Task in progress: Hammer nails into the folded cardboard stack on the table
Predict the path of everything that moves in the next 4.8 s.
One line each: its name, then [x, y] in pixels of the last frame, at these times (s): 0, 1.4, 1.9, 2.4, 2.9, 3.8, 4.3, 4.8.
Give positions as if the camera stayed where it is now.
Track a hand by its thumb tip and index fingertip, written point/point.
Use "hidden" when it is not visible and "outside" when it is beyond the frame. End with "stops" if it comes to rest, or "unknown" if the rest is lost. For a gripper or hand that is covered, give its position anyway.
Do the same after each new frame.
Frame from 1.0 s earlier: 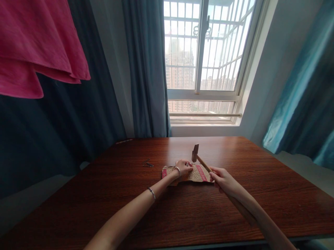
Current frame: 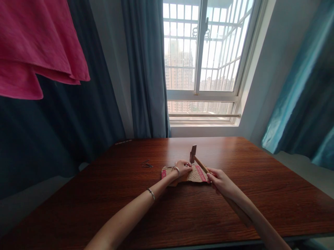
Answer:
left hand: [192, 169]/[191, 167] [190, 169]/[191, 168] [191, 168]/[191, 168] [191, 168]/[192, 168] [192, 169]/[191, 168] [191, 169]/[191, 167] [183, 165]/[187, 161] [186, 169]/[187, 167]

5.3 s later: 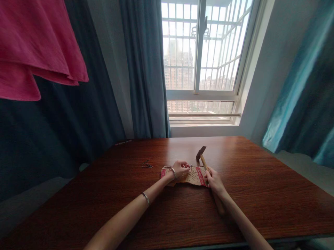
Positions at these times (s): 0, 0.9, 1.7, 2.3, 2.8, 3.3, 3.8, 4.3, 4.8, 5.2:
right hand: [205, 171]/[204, 171] [207, 170]/[205, 173] [201, 174]/[199, 177] stops

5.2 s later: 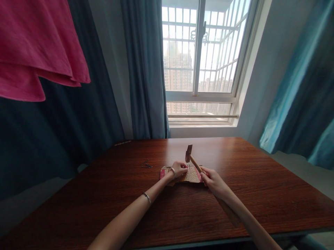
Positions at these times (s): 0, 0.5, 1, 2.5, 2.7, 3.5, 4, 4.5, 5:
wooden-handled hammer: [201, 172] [202, 173] [209, 172] [223, 174] stops
left hand: [187, 169]/[187, 169] [187, 169]/[187, 170] [186, 171]/[187, 168] [186, 172]/[183, 162] [186, 169]/[185, 164] [188, 167]/[188, 166] stops
right hand: [200, 174]/[198, 177] [201, 174]/[198, 176] [208, 172]/[204, 170] [224, 177]/[223, 173] stops

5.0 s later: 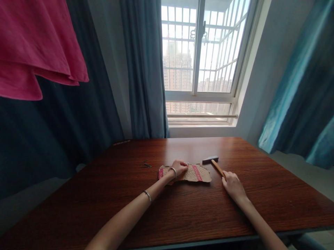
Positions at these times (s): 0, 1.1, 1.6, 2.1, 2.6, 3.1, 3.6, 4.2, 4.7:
wooden-handled hammer: [223, 174] [211, 170] [207, 169] stops
right hand: [225, 177]/[223, 172] [210, 170]/[207, 171] [204, 168]/[203, 172] [203, 167]/[202, 171] [203, 168]/[202, 172] stops

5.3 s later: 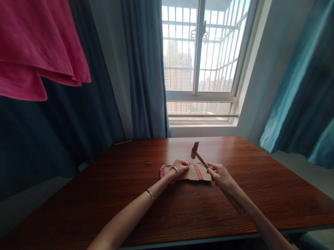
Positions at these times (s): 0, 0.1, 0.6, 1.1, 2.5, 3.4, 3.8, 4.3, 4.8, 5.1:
wooden-handled hammer: [209, 169] [212, 168] [230, 171] [232, 172] [237, 179] stops
small metal nail: hidden hidden hidden hidden hidden [185, 179] [195, 165] [192, 164] stops
left hand: [189, 167]/[189, 167] [189, 168]/[189, 165] [169, 159]/[173, 155] [140, 156]/[142, 155] [145, 160]/[144, 162] [188, 184]/[187, 187] [181, 173]/[182, 168] [184, 171]/[185, 163] [188, 171]/[187, 165] [188, 171]/[187, 166]
right hand: [208, 169]/[204, 169] [211, 168]/[207, 165] [232, 174]/[230, 169] [234, 175]/[231, 171] [228, 178]/[223, 172] [188, 183]/[185, 183] [196, 163]/[194, 164] [192, 163]/[191, 162] stops

